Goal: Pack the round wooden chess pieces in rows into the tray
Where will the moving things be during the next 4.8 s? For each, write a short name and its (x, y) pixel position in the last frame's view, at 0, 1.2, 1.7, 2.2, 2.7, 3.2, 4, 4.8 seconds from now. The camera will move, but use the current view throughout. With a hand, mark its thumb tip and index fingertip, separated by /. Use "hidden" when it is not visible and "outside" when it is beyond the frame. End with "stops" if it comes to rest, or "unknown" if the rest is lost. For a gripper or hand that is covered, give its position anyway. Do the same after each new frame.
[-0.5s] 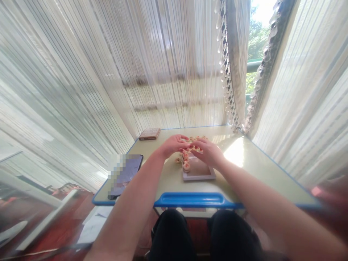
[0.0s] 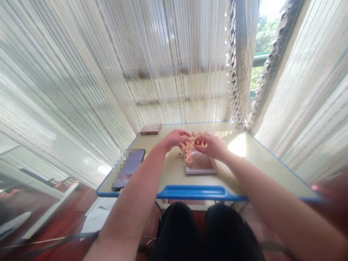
round wooden chess piece: hidden (199, 148) (196, 158) (195, 159) (193, 160) (191, 163) stops
left hand: (189, 141)/(191, 138) (185, 145)/(186, 146) (185, 145)/(186, 147) (186, 145)/(186, 147) (185, 145)/(186, 146) (185, 145)/(186, 147) (185, 146)/(186, 146) (186, 143)/(191, 142)
right hand: (196, 147)/(195, 145) (196, 150)/(197, 149) (199, 160)/(198, 158) (195, 161)/(197, 161) (196, 161)/(196, 161) (195, 163)/(197, 162) (202, 146)/(199, 144) (201, 141)/(199, 143)

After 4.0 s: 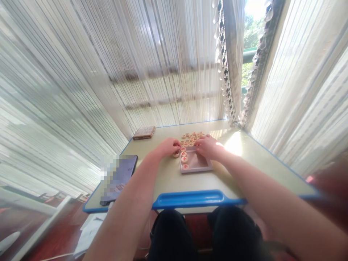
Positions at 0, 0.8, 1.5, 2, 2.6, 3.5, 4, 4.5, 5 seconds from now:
left hand: (180, 149)/(181, 150) (181, 146)/(186, 145) (177, 142)/(181, 140) (175, 144)/(180, 142) (176, 143)/(179, 143) (179, 144)/(184, 141) (179, 146)/(186, 148) stops
right hand: (198, 149)/(194, 146) (196, 143)/(195, 145) (196, 137)/(197, 130) (202, 135)/(200, 134) (202, 139)/(199, 138) (196, 142)/(191, 144) (193, 142)/(191, 146) (192, 142)/(191, 146) (197, 142)/(195, 142)

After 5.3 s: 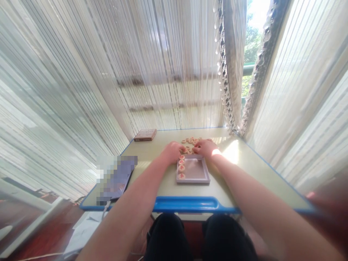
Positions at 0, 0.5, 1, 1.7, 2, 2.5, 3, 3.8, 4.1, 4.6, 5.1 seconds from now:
round wooden chess piece: hidden hidden (201, 147) (191, 165) (192, 166) (192, 166) (194, 166) (188, 175) stops
left hand: (177, 152)/(185, 151) (178, 151)/(184, 150) (179, 149)/(185, 149) (178, 151)/(176, 156) (179, 153)/(176, 158) (180, 154)/(180, 158) stops
right hand: (194, 149)/(195, 150) (198, 149)/(197, 147) (198, 146)/(200, 145) (193, 169)/(191, 164) (198, 162)/(194, 163) (200, 158)/(197, 159) (196, 164)/(196, 161) (193, 175)/(189, 173) (189, 176)/(186, 177) (193, 172)/(190, 173) (193, 174)/(190, 175)

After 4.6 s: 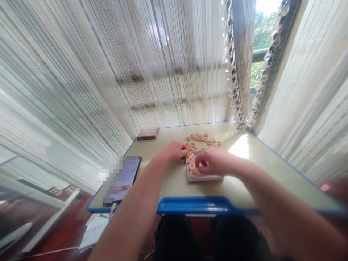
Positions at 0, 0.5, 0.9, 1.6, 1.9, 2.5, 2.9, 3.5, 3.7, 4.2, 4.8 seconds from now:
left hand: (186, 152)/(185, 156) (187, 152)/(186, 156) (187, 153)/(185, 157) (187, 152)/(185, 156) (186, 150)/(186, 153) (183, 146)/(188, 147) (180, 145)/(186, 143) (181, 146)/(186, 145) (184, 147)/(189, 146) (177, 147)/(185, 143) (178, 147)/(185, 147)
right hand: (201, 170)/(197, 171) (201, 172)/(196, 174) (202, 173)/(202, 177) (205, 153)/(201, 155) (209, 144)/(206, 145) (206, 142)/(202, 143) (205, 145)/(201, 146) (203, 143)/(200, 142) (202, 141)/(200, 138) (203, 146)/(200, 148) (202, 145)/(200, 148)

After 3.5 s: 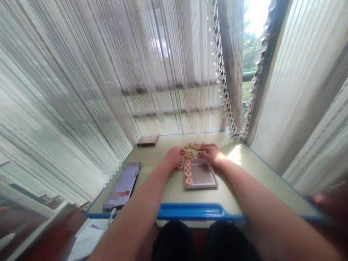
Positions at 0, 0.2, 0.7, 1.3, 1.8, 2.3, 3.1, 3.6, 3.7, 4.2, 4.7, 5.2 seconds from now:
right hand: (200, 152)/(198, 151) (199, 150)/(197, 146) (200, 154)/(198, 157) (199, 154)/(197, 156) (199, 149)/(198, 156) (198, 149)/(197, 154) (208, 145)/(207, 147) (203, 147)/(201, 149) (200, 147)/(199, 152) (199, 147)/(199, 155) (198, 150)/(197, 154) (203, 152)/(200, 152)

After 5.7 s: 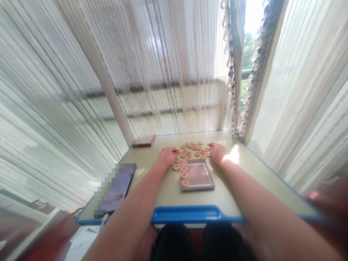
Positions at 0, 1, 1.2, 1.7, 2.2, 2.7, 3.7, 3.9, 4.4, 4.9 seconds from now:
round wooden chess piece: hidden (169, 164) (169, 164) (169, 164) (165, 164) (165, 164) (170, 160) (175, 154) (186, 155) (191, 167)
left hand: (176, 153)/(178, 152) (169, 152)/(174, 149) (167, 153)/(173, 151) (161, 154)/(166, 150) (164, 165)/(167, 161) (166, 165)/(166, 163) (171, 161)/(172, 159) (178, 155)/(174, 153) (187, 156)/(186, 152) (178, 160)/(183, 161)
right hand: (211, 151)/(206, 145) (209, 156)/(208, 153) (208, 156)/(206, 155) (213, 153)/(212, 150) (211, 152)/(209, 150) (211, 150)/(208, 150) (211, 150)/(208, 150) (197, 150)/(196, 150) (190, 153)/(191, 156) (192, 165)/(197, 168)

